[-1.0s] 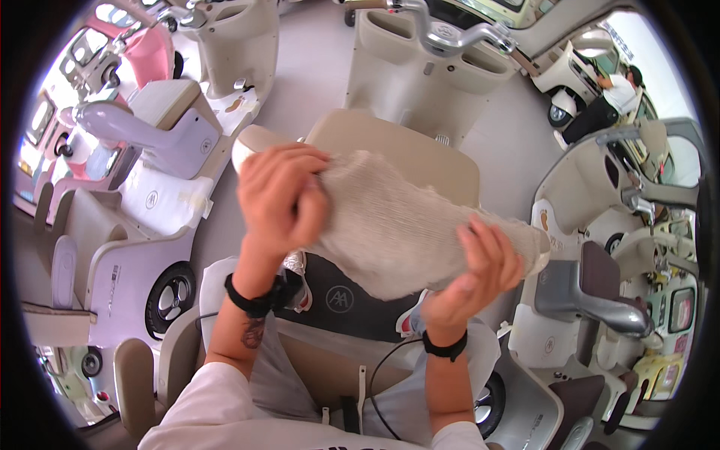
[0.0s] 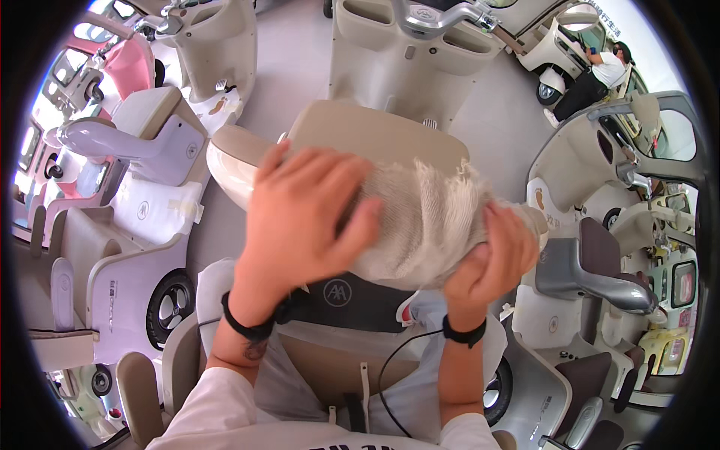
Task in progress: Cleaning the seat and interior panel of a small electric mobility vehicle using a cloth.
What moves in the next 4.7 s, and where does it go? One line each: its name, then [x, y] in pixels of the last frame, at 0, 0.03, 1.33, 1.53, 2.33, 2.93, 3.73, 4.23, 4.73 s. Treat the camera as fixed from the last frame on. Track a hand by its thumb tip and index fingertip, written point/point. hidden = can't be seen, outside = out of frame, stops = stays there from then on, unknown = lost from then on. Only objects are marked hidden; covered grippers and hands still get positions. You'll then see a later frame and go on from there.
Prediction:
frayed beige cloth: [422, 223] [420, 219] [498, 233] [492, 236] [480, 240] [468, 240] [632, 244] hidden hidden
left hand: [371, 207]/[369, 170] [364, 200]/[362, 167] [513, 233]/[518, 205] [517, 230]/[520, 204] [482, 234]/[481, 209] [443, 214]/[419, 203] [628, 234]/[631, 232] unknown
right hand: [478, 240]/[482, 208] [485, 240]/[490, 208] [523, 220]/[514, 202] [515, 220]/[506, 203] [506, 198]/[495, 194] [499, 209]/[497, 211] [628, 268]/[631, 269] unknown

